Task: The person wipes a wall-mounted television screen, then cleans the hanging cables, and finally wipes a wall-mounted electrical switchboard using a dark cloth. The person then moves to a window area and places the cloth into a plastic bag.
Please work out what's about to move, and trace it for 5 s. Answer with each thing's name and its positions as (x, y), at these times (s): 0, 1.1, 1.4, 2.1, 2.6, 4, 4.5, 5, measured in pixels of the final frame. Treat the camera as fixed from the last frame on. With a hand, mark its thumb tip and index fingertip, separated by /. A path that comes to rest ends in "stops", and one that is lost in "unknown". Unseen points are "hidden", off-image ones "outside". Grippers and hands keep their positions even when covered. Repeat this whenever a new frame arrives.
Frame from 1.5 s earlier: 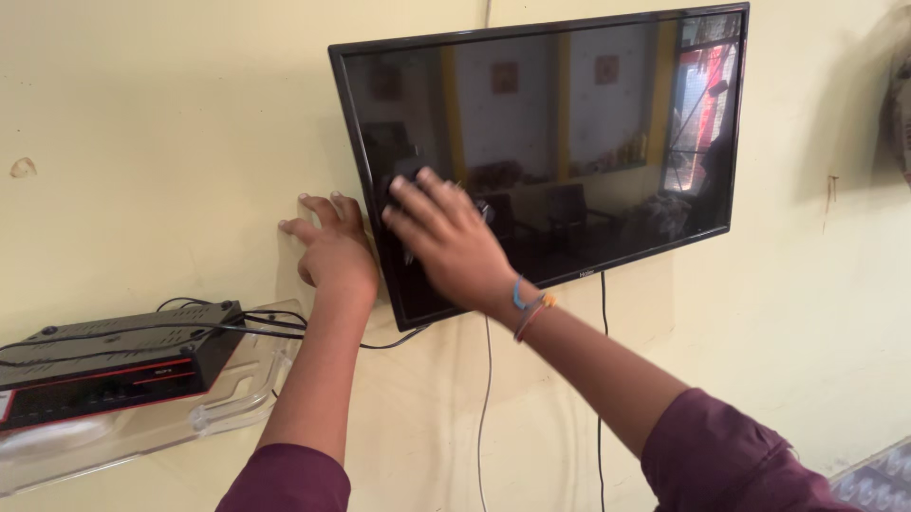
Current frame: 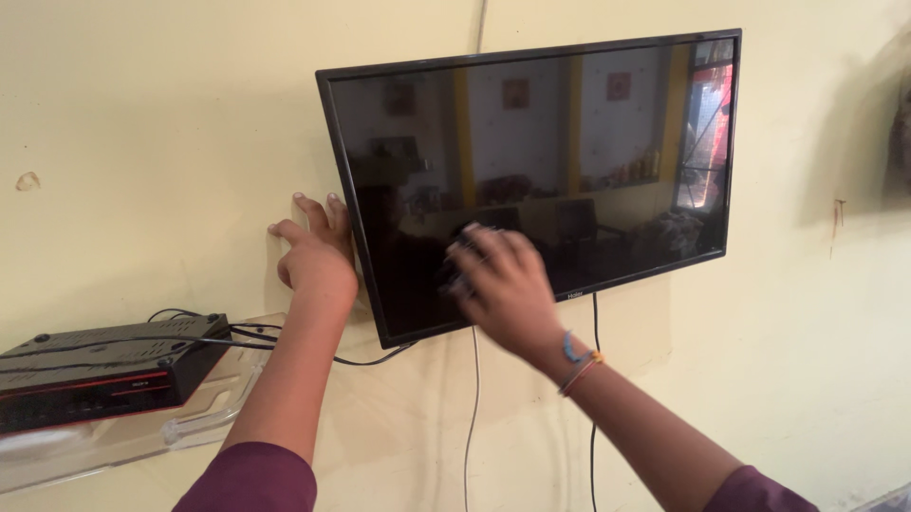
dark checked cloth: (470, 262) (670, 275) (601, 254) (504, 292) (644, 260) (709, 244) (734, 139) (694, 71)
right hand: (461, 290)/(458, 249) (688, 265)/(691, 218) (598, 271)/(589, 214) (480, 316)/(446, 295) (656, 276)/(646, 224) (715, 253)/(732, 199) (755, 122)/(770, 66) (709, 61)/(700, 9)

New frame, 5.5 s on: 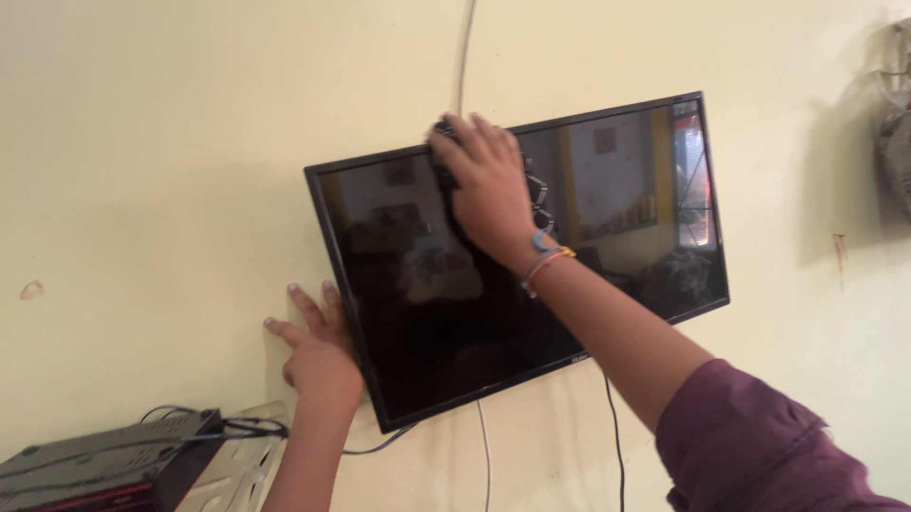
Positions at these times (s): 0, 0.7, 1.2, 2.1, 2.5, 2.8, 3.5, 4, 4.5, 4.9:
dark checked cloth: (488, 178) (521, 374) (651, 296) (422, 426) (534, 449) (525, 462) outside outside (499, 484) outside
white cable: (487, 462) (487, 462) (487, 462) (487, 462) (487, 462) (487, 462) outside outside outside outside
left hand: (324, 367)/(324, 281) (315, 373)/(320, 282) (312, 378)/(319, 284) (314, 378)/(324, 285) (313, 376)/(321, 284) (316, 369)/(320, 282) (304, 330)/(275, 315) outside outside outside
right hand: (472, 180)/(435, 134) (503, 393)/(446, 369) (661, 295)/(652, 249) (433, 445)/(422, 404) (537, 399)/(541, 374) (516, 414)/(519, 394) (471, 462)/(468, 451) (486, 463)/(477, 454) (494, 423)/(493, 412) (475, 486)/(468, 468)

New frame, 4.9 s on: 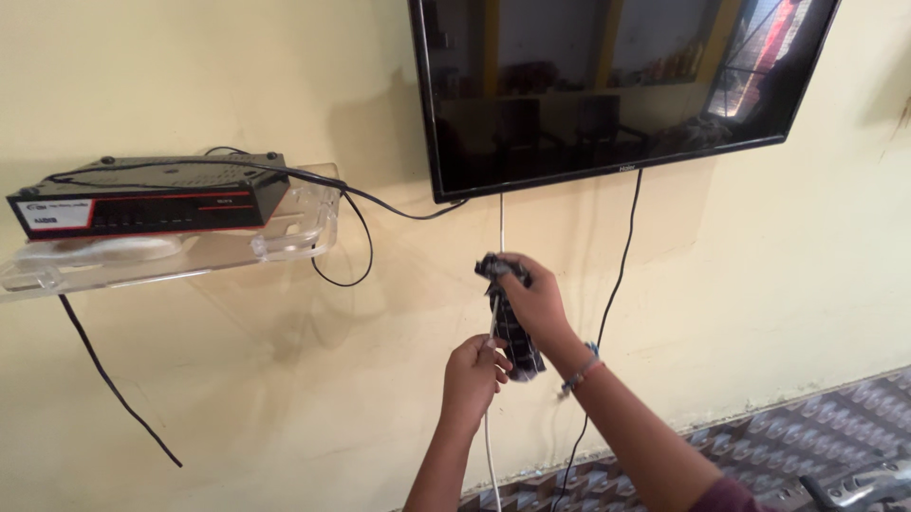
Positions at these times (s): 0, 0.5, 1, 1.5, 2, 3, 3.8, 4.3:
dark checked cloth: (510, 319) (512, 331) (524, 335) (523, 354) (521, 339) (511, 400) (512, 435) (492, 489)
white cable: (492, 334) (494, 344) (495, 349) (495, 359) (484, 368) (495, 393) (498, 433) (477, 457)
left hand: (491, 342)/(506, 348) (494, 341)/(508, 348) (492, 340)/(508, 350) (499, 351)/(511, 354) (478, 390)/(493, 394) (498, 421)/(513, 430) (500, 490)/(512, 485) (483, 511)/(496, 505)
right hand: (499, 272)/(493, 259) (509, 282)/(502, 270) (512, 290)/(504, 278) (513, 298)/(510, 288) (511, 290)/(503, 279) (508, 380)/(507, 358) (507, 391)/(496, 370) (501, 465)/(480, 436)

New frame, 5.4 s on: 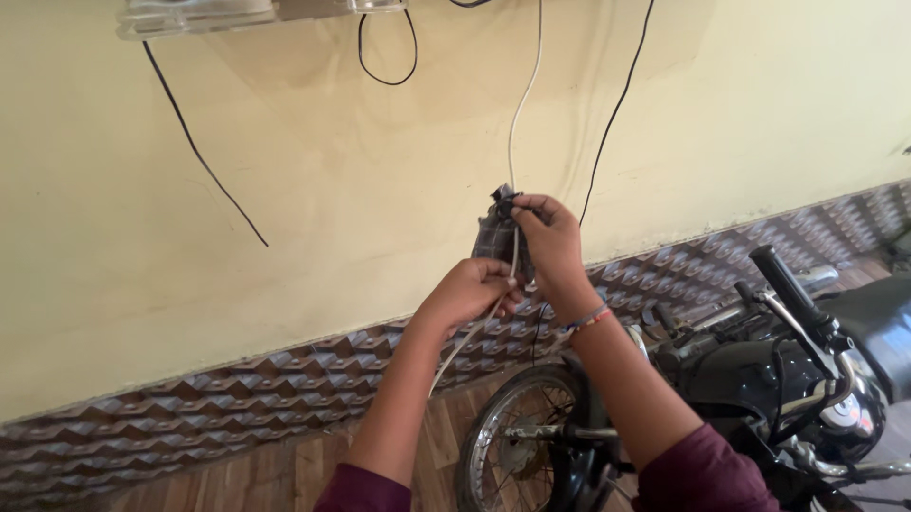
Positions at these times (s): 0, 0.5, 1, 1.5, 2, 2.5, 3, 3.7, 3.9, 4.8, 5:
dark checked cloth: (500, 233) (535, 246) (584, 282) (574, 279) (569, 287) (529, 327) (523, 356) (532, 383) (561, 365) (652, 265) (638, 244)
white cable: (512, 185) (518, 189) (541, 208) (554, 212) (530, 218) (519, 214) (524, 226) (516, 219) (511, 222) (504, 191) (506, 179)
left hand: (512, 277)/(519, 287) (554, 298)/(563, 304) (566, 300)/(575, 304) (558, 300)/(566, 299) (537, 275)/(547, 274) (543, 265)/(548, 265) (546, 269)/(553, 270) (541, 273)/(545, 274) (532, 276)/(536, 280) (518, 267)/(518, 272) (518, 254)/(518, 258)
right hand: (517, 210)/(516, 204) (544, 218)/(542, 198) (579, 270)/(578, 253) (574, 252)/(572, 238) (575, 274)/(584, 258) (537, 332)/(546, 318) (532, 358)/(542, 346) (547, 380)/(551, 369) (591, 373)/(597, 365) (681, 230)/(675, 223) (670, 209)/(665, 205)

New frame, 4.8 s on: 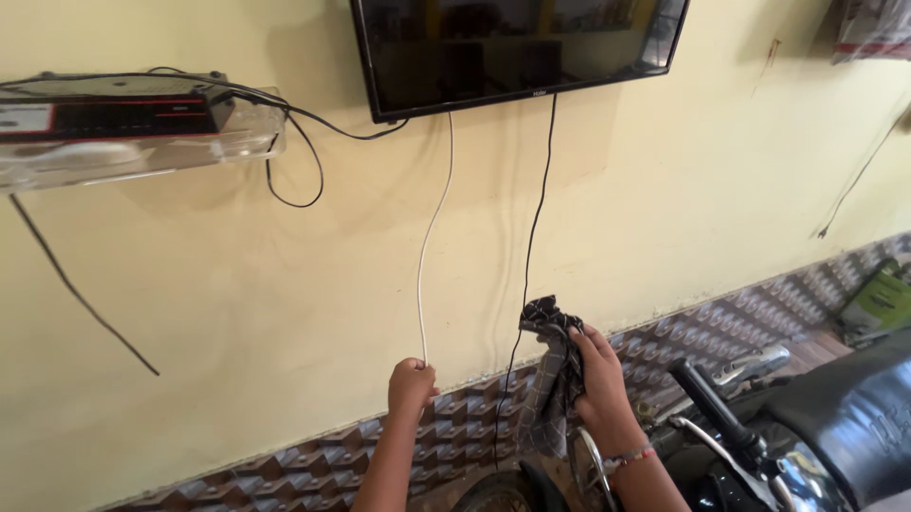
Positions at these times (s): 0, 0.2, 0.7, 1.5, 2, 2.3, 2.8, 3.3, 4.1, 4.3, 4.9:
dark checked cloth: (551, 370) (539, 344) (553, 290) (580, 289) (553, 255) (539, 144) (513, 174) (513, 217) (492, 238) (481, 246) (465, 282)
white cable: (420, 284) (424, 269) (423, 245) stops
long black cable: (521, 320) (521, 320) (521, 320) (530, 302) (483, 306) (486, 299) (493, 292) (490, 301) (450, 303) (453, 296) (438, 322)
left hand: (430, 369)/(431, 374) (433, 352)/(434, 357) (470, 267)/(461, 261) (545, 219)/(540, 222) (502, 220)/(504, 219) (509, 214)/(509, 218) (515, 214)/(512, 213) (509, 218)/(510, 225) (460, 282)/(465, 282) (462, 278)/(467, 279) (441, 304)/(447, 305)
right hand: (575, 330)/(569, 323) (565, 306)/(561, 301) (577, 256)/(572, 253) (604, 258)/(601, 257) (572, 230)/(575, 217) (545, 136)/(542, 123) (529, 141)/(533, 143) (525, 198)/(512, 203) (515, 196)/(503, 200) (496, 224)/(484, 229) (489, 239)/(476, 241)

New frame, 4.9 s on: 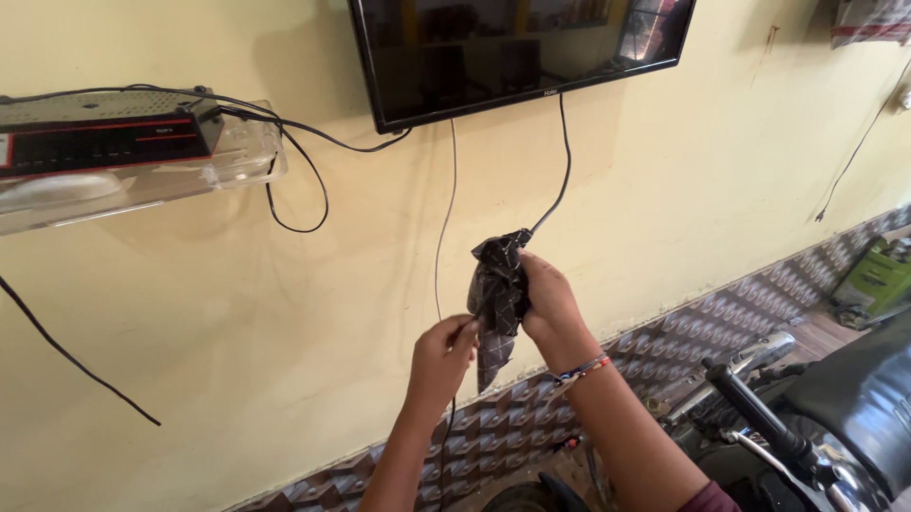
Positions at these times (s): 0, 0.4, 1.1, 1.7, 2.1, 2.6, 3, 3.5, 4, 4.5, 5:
dark checked cloth: (498, 299) (496, 299) (484, 348) (479, 362) (467, 373) (444, 453) (439, 459) (424, 487) outside outside outside
long black cable: (460, 338) (463, 337) (464, 370) (446, 421) (440, 429) (430, 463) (430, 472) (413, 492) (426, 502) (449, 492) outside
left hand: (477, 325)/(481, 324) (464, 343)/(469, 344) (479, 374)/(481, 374) (431, 468)/(433, 455) (421, 478)/(427, 465) (431, 483)/(431, 472) outside/(413, 496) outside outside outside outside
right hand: (522, 251)/(507, 253) (516, 262)/(499, 267) (505, 315)/(492, 318) (505, 308)/(487, 309) (485, 344)/(467, 349) (464, 425)/(451, 424) (472, 418)/(457, 418) (451, 446)/(435, 446) (441, 489)/(425, 490) (463, 482)/(444, 485) (464, 502)/(447, 508)

